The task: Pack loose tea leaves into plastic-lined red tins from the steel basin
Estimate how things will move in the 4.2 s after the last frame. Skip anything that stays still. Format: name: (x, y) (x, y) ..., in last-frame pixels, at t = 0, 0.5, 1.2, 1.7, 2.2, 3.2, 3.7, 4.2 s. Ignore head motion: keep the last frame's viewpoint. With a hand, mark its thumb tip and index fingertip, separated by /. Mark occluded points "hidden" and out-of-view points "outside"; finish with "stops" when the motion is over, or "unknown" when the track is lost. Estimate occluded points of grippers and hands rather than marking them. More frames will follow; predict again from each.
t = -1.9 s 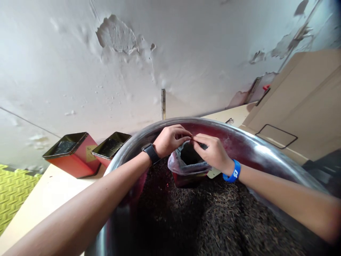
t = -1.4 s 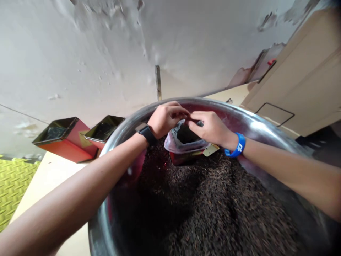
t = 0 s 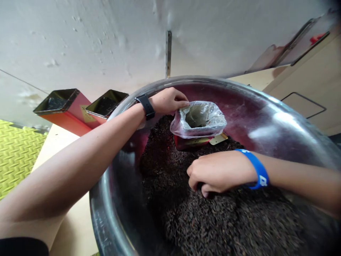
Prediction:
red tin with plastic liner: (198, 128) (197, 129) (199, 128) (193, 131) (190, 118) (193, 109) (197, 137) (189, 121)
left hand: (188, 105)/(189, 107) (188, 107)/(189, 109) (188, 107)/(188, 108) (188, 107)/(187, 111) (239, 157)/(235, 151) unknown
right hand: (206, 196)/(199, 195) (200, 117)/(195, 113) (211, 197)/(201, 194) (195, 121)/(188, 120) (200, 106)/(195, 103) (200, 110)/(193, 109) stops

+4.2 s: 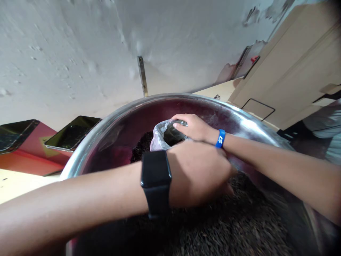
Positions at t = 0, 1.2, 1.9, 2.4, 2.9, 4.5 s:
red tin with plastic liner: (168, 139) (178, 158) (177, 150) (176, 149) (176, 146) (173, 150)
left hand: (233, 190)/(218, 182) (196, 142)/(192, 141) (180, 144)/(179, 149) (182, 131)/(179, 132) (183, 120)/(184, 121) (181, 125)/(177, 129)
right hand: (177, 126)/(170, 125) (181, 114)/(176, 114) (181, 112)/(174, 114) (188, 110)/(181, 110) (191, 219)/(177, 182) (174, 134)/(167, 137)

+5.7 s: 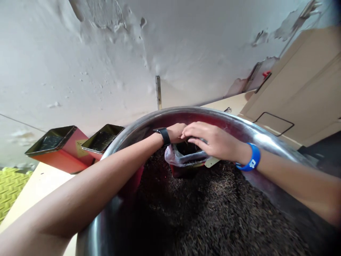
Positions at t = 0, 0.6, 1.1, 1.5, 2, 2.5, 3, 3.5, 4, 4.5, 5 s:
handful of dark tea leaves: hidden hidden hidden (195, 202) (195, 140) (197, 135) hidden hidden hidden hidden (193, 139)
right hand: (193, 140)/(184, 139) (208, 206)/(189, 187) (225, 225)/(210, 214) (199, 216)/(193, 216) (191, 144)/(187, 141) (190, 141)/(190, 136) (191, 135)/(194, 139) (194, 133)/(196, 140) (184, 238)/(179, 225) (209, 250)/(206, 248) (193, 142)/(187, 141)

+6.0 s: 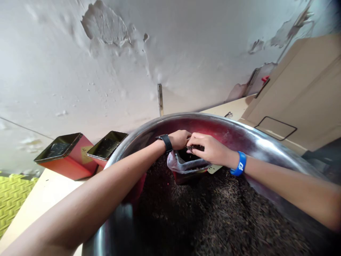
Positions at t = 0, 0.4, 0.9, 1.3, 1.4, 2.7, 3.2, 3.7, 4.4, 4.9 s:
red tin with plastic liner: (189, 164) (189, 165) (190, 165) (189, 165) (189, 165) (191, 161) (191, 161) (184, 165) (191, 161) (190, 155)
handful of dark tea leaves: (195, 148) hidden hidden hidden hidden hidden (196, 250) (193, 157) (193, 174) (192, 189)
left hand: (191, 144)/(191, 145) (191, 143)/(191, 146) (193, 143)/(191, 145) (195, 142)/(194, 145) (196, 142)/(195, 146) (198, 141)/(194, 144) (198, 141)/(194, 144) (194, 144)/(193, 145) (198, 141)/(193, 145) (198, 141)/(193, 145)
right hand: (190, 151)/(188, 150) (189, 154)/(188, 151) (191, 149)/(188, 151) (191, 151)/(188, 154) (191, 151)/(188, 153) (193, 227)/(187, 207) outside (185, 162)/(185, 163) outside/(178, 253) (186, 204)/(181, 193)

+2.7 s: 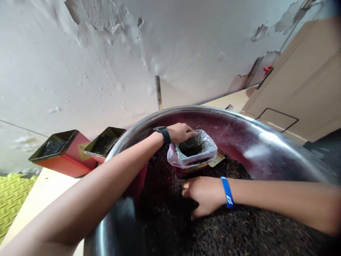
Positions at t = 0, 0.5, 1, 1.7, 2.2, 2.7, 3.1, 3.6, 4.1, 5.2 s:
red tin with plastic liner: (192, 155) (192, 155) (185, 159) (192, 155) (191, 149) (192, 152) (192, 155) (192, 150) stops
handful of dark tea leaves: hidden (199, 240) (195, 150) (194, 168) (194, 183) (201, 218) (205, 241) (197, 191) hidden (193, 173)
right hand: (195, 219)/(189, 200) outside/(199, 248) (186, 156)/(187, 157) outside/(181, 244) (189, 199)/(182, 187) (191, 218)/(183, 206) outside/(196, 239) (194, 214)/(187, 196) (189, 187)/(185, 178) (185, 190)/(187, 182)

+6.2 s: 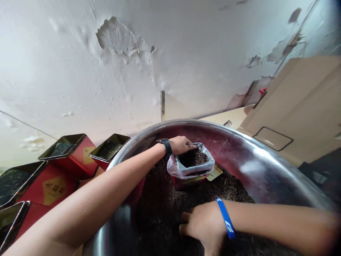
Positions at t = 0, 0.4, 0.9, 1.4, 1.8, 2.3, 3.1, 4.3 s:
red tin with plastic liner: (190, 166) (191, 166) (183, 172) (191, 167) stops
handful of dark tea leaves: (187, 225) (185, 243) (188, 168) hidden hidden hidden hidden hidden
left hand: (198, 148)/(191, 152) (198, 148)/(191, 152) (191, 150)/(192, 151) (199, 148)/(191, 153) stops
right hand: outside/(183, 235) outside/(183, 243) (181, 170)/(183, 168) (182, 236)/(181, 220) outside/(192, 251) outside (187, 242)/(178, 232) outside/(171, 222)

